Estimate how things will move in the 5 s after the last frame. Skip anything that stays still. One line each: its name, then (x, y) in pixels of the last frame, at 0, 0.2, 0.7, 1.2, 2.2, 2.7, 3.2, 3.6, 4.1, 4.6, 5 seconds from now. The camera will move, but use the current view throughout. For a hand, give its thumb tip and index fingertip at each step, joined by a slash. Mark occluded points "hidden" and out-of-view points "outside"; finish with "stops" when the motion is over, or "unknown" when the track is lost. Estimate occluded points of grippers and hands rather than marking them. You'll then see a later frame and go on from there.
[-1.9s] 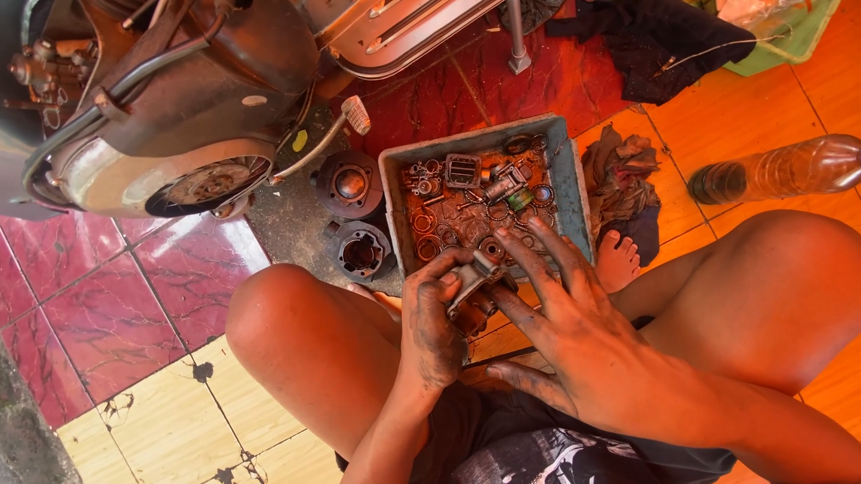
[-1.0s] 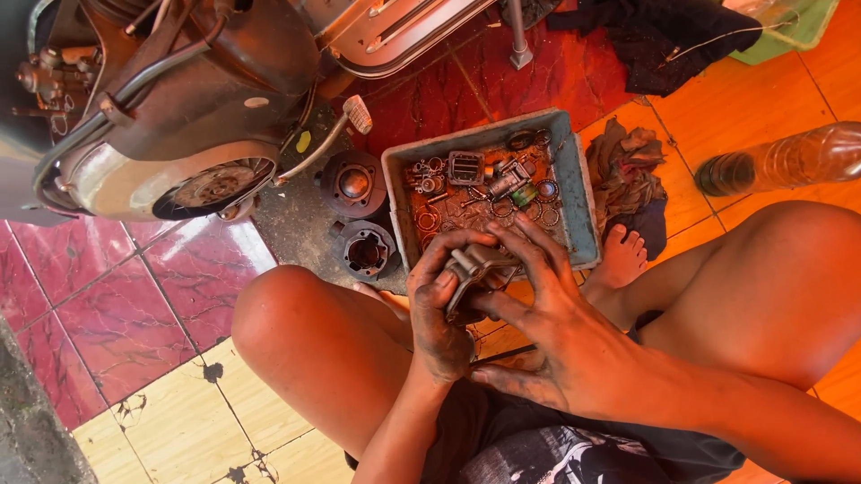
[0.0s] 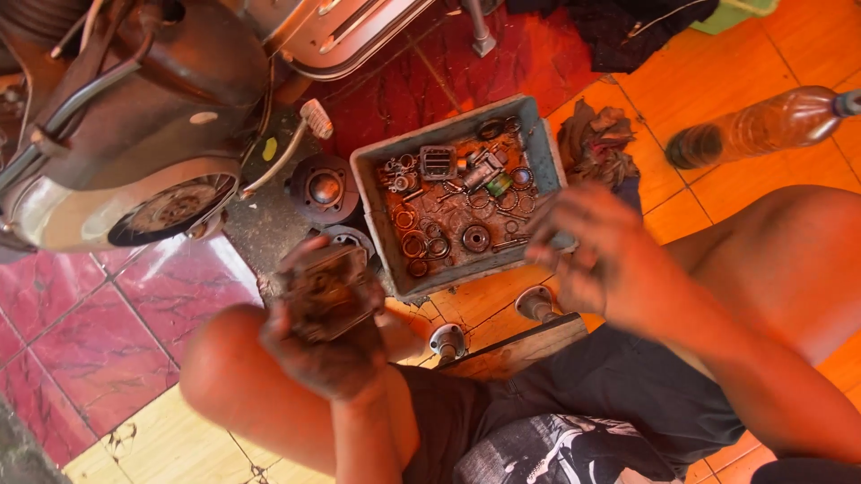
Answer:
metal carburetor float bowl: (327, 292) (303, 302) (292, 317) (282, 320) (309, 328) (330, 311) (374, 295) (360, 259) (427, 282) (412, 274) (411, 272)
yellow-handled wire brush: hidden hidden hidden hidden hidden (611, 116) (678, 6) (537, 124) (528, 254) (539, 222) (533, 217)
small gray scrap of sandpaper: (562, 242) (553, 207) (524, 229) hidden hidden hidden hidden hidden hidden hidden hidden
left hand: (285, 306)/(322, 246) (249, 315)/(295, 257) (239, 328)/(277, 289) (230, 330)/(268, 294) (259, 331)/(294, 295) (288, 308)/(318, 281) (330, 289)/(366, 246) (320, 237)/(357, 211) (396, 262)/(434, 244) (382, 262)/(420, 240) (373, 254)/(418, 220)
right hand: (528, 256)/(537, 253) (527, 205)/(540, 222) (514, 238)/(532, 245) (560, 162)/(556, 164) (582, 181)/(586, 154) (610, 107)/(626, 97) outside/(762, 21) (605, 210)/(596, 166) (566, 275)/(577, 245) (565, 227)/(603, 213) (575, 223)/(598, 219)

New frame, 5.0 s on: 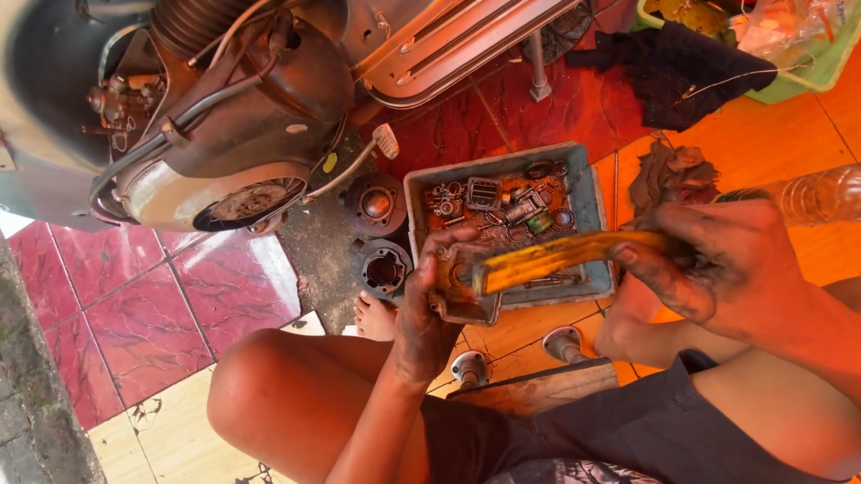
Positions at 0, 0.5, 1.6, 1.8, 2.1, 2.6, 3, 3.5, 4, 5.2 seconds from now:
metal carburetor float bowl: (465, 282) (448, 268) (470, 289) (453, 281) (450, 287) (456, 290) (481, 298) (471, 297) (470, 281) (474, 315)
yellow-handled wire brush: (585, 249) (576, 239) (544, 317) (544, 307) (564, 256) (566, 232) (546, 326) (556, 307) (554, 263) (588, 189)
left hand: (436, 260)/(477, 237) (409, 242)/(464, 221) (476, 299)/(474, 243) (488, 288)/(478, 262) (461, 274)/(471, 264) (464, 267)/(477, 259) (494, 284)/(496, 273) (474, 287)/(487, 272) (457, 289)/(500, 255) (441, 261)/(517, 285)
right hand: (627, 259)/(649, 259) (617, 245)/(646, 247) (566, 328)/(593, 289) (566, 326)/(602, 290) (606, 287)/(645, 281) (595, 271)/(653, 232) (617, 290)/(621, 275) (565, 307)/(639, 276) (569, 278)/(615, 259) (609, 224)/(672, 225)

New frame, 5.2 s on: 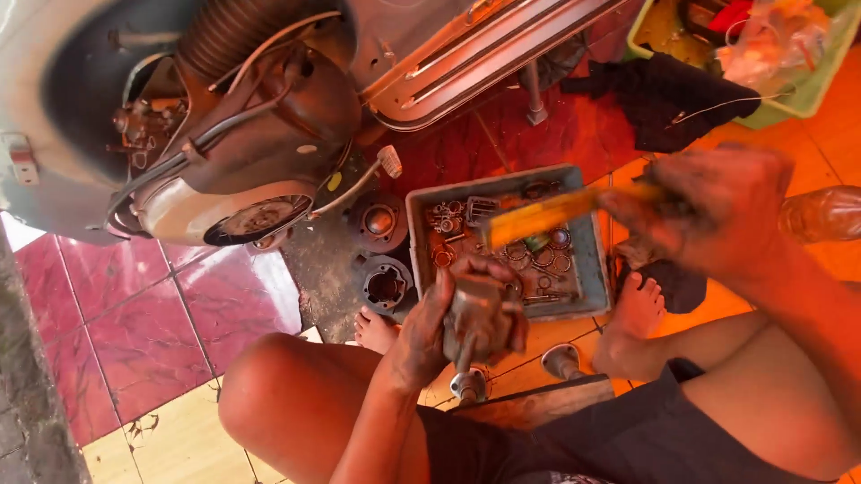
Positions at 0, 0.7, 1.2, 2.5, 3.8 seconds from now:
metal carburetor float bowl: (476, 319) (466, 303) (482, 300) (463, 291) (459, 284)
yellow-handled wire brush: (585, 202) (568, 264) (562, 300) (575, 192) (559, 219)
left hand: (446, 266)/(517, 291) (452, 259)/(482, 288) (466, 267)/(512, 281) (436, 253)/(493, 266) (458, 256)/(459, 253)
right hand: (604, 234)/(665, 237) (589, 256)/(645, 251) (598, 303)/(650, 272) (581, 208)/(656, 214) (554, 234)/(625, 227)

